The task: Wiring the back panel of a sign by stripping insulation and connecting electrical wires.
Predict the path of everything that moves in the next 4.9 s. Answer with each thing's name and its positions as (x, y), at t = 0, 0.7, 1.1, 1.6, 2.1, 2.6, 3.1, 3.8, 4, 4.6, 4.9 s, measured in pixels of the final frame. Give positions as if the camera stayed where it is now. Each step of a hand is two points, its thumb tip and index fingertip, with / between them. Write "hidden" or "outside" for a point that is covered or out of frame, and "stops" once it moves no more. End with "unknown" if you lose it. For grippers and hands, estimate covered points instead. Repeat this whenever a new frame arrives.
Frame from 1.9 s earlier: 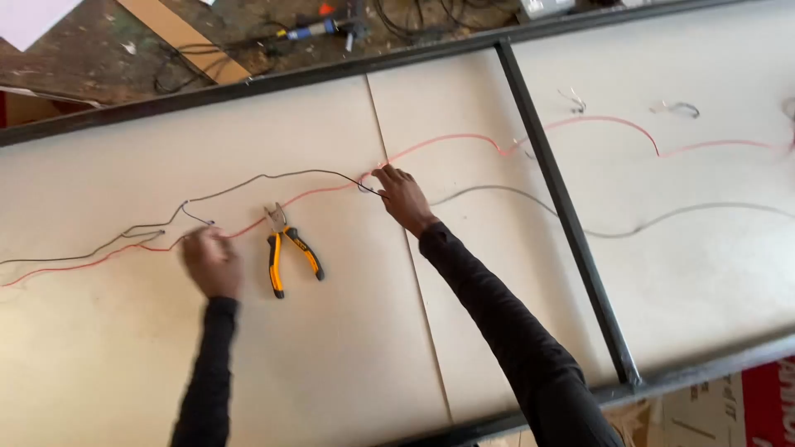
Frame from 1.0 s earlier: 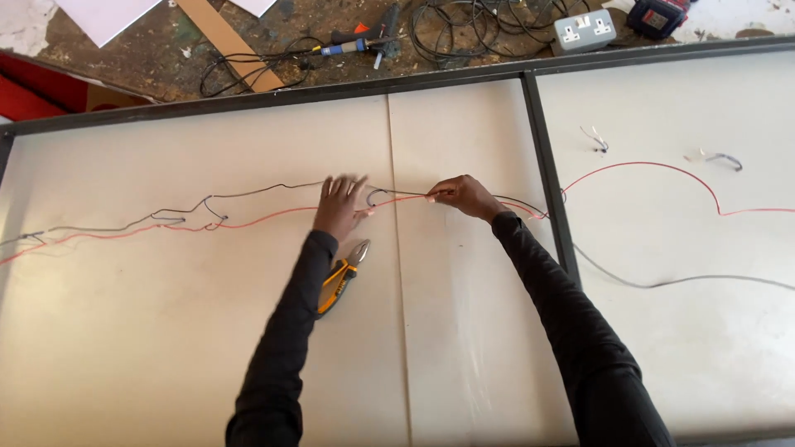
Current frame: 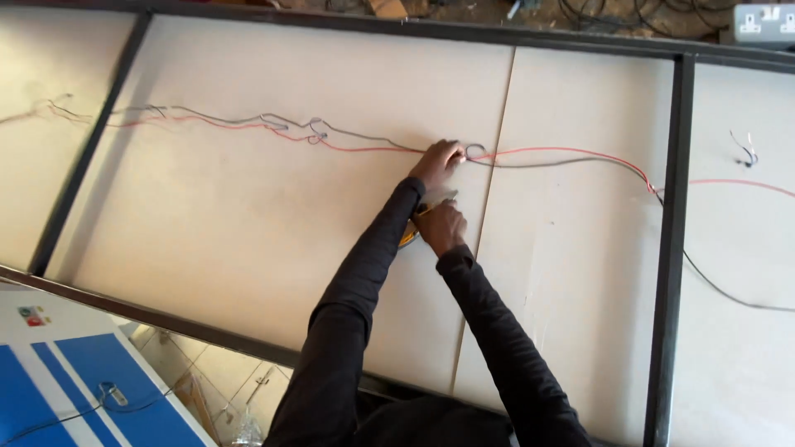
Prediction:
orange and black pliers: (420, 217) (486, 203) (470, 195) (454, 224) (467, 202) (470, 181) (480, 151) (493, 150) (497, 170) (474, 176) (470, 161)
long red wire: (465, 156) (472, 149) (469, 140) (468, 142) (471, 138) (467, 140) (469, 141) (458, 140) (456, 138) (454, 144) (448, 149)
long black wire: (462, 158) (454, 148) (447, 141) (447, 145) (455, 143) (447, 145) (454, 144) (451, 131) (446, 142) stops
left hand: (464, 159)/(464, 154) (470, 148)/(469, 145) (471, 143)/(468, 140) (469, 146)/(465, 143) (470, 141)/(467, 138) (469, 142)/(463, 141) (432, 136)/(447, 135) (436, 120)/(447, 113) (465, 149)/(452, 143) (459, 147)/(451, 151) (454, 153)/(450, 154)
right hand: (404, 212)/(443, 209) (476, 208)/(475, 203) (461, 189)/(468, 187) (449, 205)/(447, 214) (454, 206)/(452, 193) (461, 165)/(461, 172) (479, 166)/(493, 168) (489, 166)/(509, 158) (492, 183)/(503, 183) (461, 176)/(474, 187) (457, 177)/(480, 169)

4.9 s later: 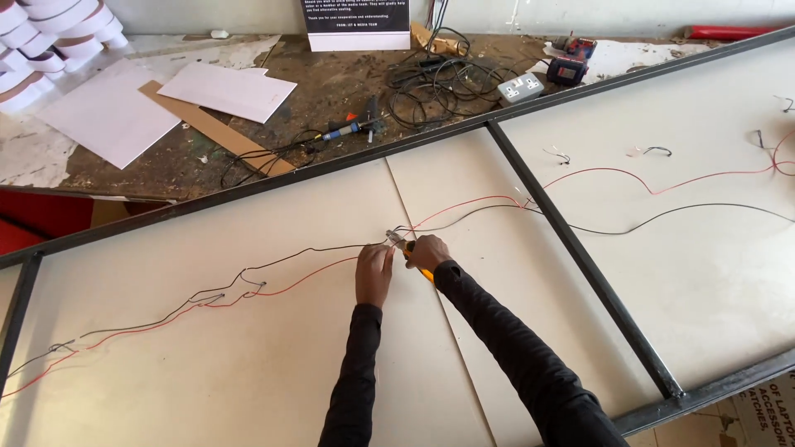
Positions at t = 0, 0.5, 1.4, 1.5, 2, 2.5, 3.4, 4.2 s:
orange and black pliers: (409, 250) (399, 248) (467, 252) (479, 245) (471, 237) stops
long red wire: (390, 247) (386, 243) (384, 233) (387, 231) (383, 233) (395, 242) (396, 243) (387, 253)
long black wire: (384, 241) (384, 241) (384, 241) (384, 241) (393, 237) (395, 239) (377, 236) (389, 261)
left hand: (395, 249)/(392, 251) (352, 249)/(367, 246) (391, 239)/(386, 222) (393, 238)/(392, 230) (390, 243)/(389, 236) (388, 250)/(388, 248) (375, 243)/(375, 234) (386, 255)/(383, 255)
right hand: (404, 268)/(418, 254) (406, 258)/(411, 251) (451, 254)/(470, 240) (455, 233)/(467, 223) (394, 251)/(398, 248) (399, 241)/(407, 243) (409, 244)/(409, 244) (406, 261)/(406, 258)

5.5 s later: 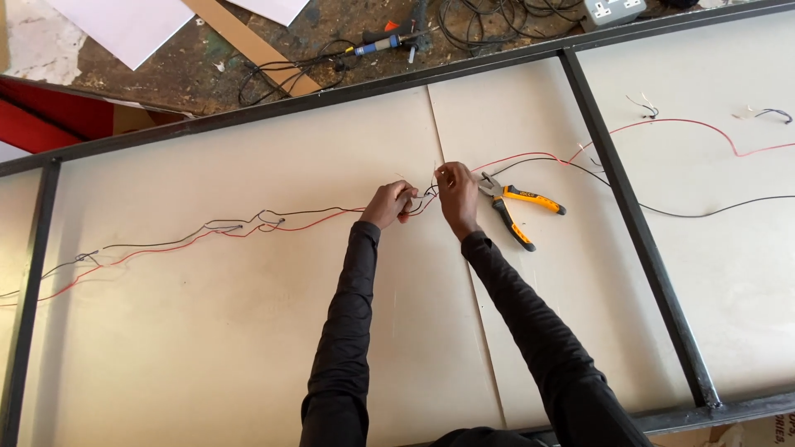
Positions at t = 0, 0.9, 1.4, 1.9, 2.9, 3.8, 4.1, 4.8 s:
long black wire: (415, 205) (414, 166) (416, 166) (416, 170) (419, 169) (423, 175) (425, 169) (433, 170)
left hand: (413, 191)/(415, 199) (413, 162)/(412, 165) (423, 175)/(417, 169) (420, 174)/(419, 171) (424, 173)/(418, 172) (422, 170)/(424, 169) (423, 166)/(429, 167) (430, 178)/(432, 170)
right hand: (438, 172)/(440, 170) (421, 201)/(420, 199) (417, 161)/(415, 157) (421, 167)/(418, 161) (424, 165)/(419, 160) (427, 177)/(429, 174) (425, 174)/(429, 174) (435, 167)/(436, 171)

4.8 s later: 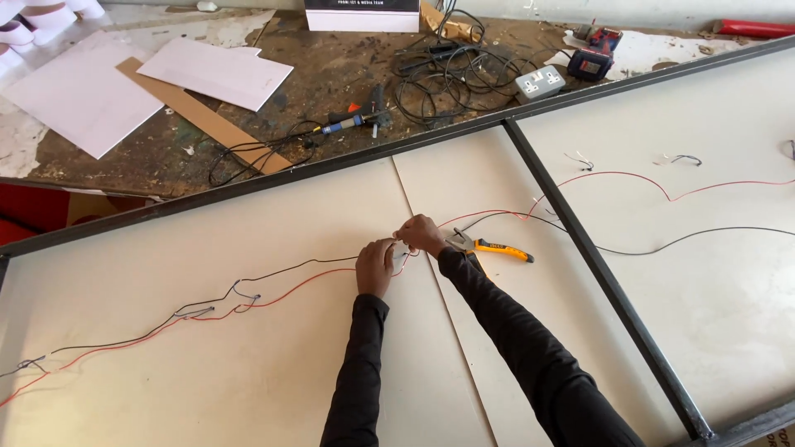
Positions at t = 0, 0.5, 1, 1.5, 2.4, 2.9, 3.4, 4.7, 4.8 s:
right hand: (397, 236)/(398, 239) (394, 244)/(398, 245) (397, 238)/(397, 242) (399, 261)/(405, 251) (406, 239)/(408, 232) (396, 250)/(398, 249) (404, 259)/(394, 249) (392, 246)/(393, 246) (395, 248)/(397, 250)

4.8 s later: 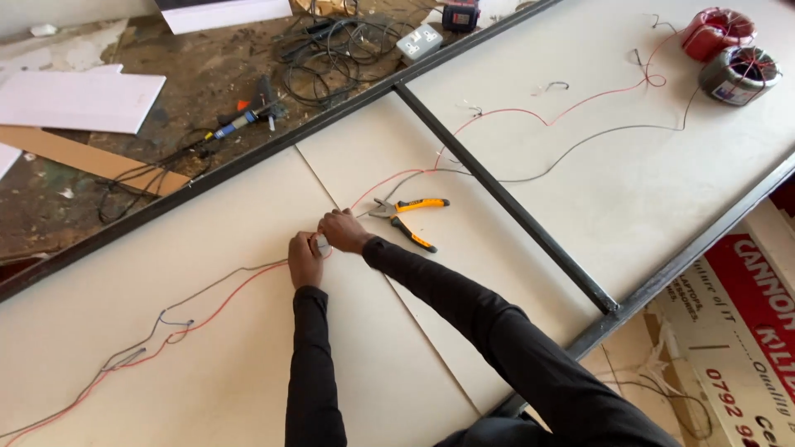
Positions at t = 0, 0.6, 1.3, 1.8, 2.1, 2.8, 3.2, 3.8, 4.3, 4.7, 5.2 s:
left hand: (316, 232)/(314, 235) (312, 233)/(314, 232) (314, 234)/(317, 234) (311, 235)/(313, 233) (311, 235)/(314, 233) (315, 237)/(317, 236) (305, 245)/(302, 243) (322, 247)/(327, 250) (317, 245)/(324, 251) (324, 244)/(321, 249) (328, 246)/(326, 241)
right hand: (320, 231)/(323, 232) (316, 238)/(316, 231) (324, 211)/(325, 212) (331, 229)/(332, 236) (330, 230)/(322, 221) (321, 228)/(327, 232) (350, 205)/(364, 219) (343, 261)/(340, 259) (321, 250)/(322, 248) (324, 242)/(327, 242) (332, 242)/(334, 244)

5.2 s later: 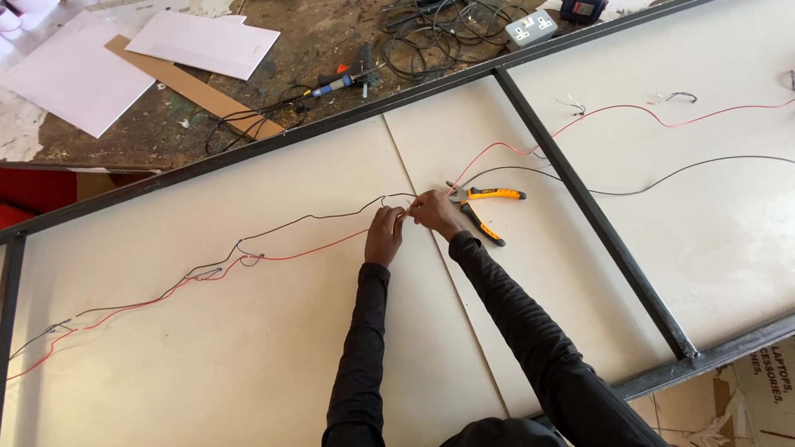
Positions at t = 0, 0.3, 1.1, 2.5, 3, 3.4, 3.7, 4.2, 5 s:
left hand: (406, 215)/(405, 210) (400, 215)/(403, 215) (403, 222)/(405, 230) (405, 217)/(405, 213) stops
right hand: (409, 212)/(410, 215) (405, 227)/(405, 221) (405, 233)/(411, 224) (421, 210)/(423, 210) (405, 219)/(417, 216) (413, 209)/(410, 212) (413, 210)/(416, 211) (416, 229)/(421, 220) (404, 225)/(406, 221)

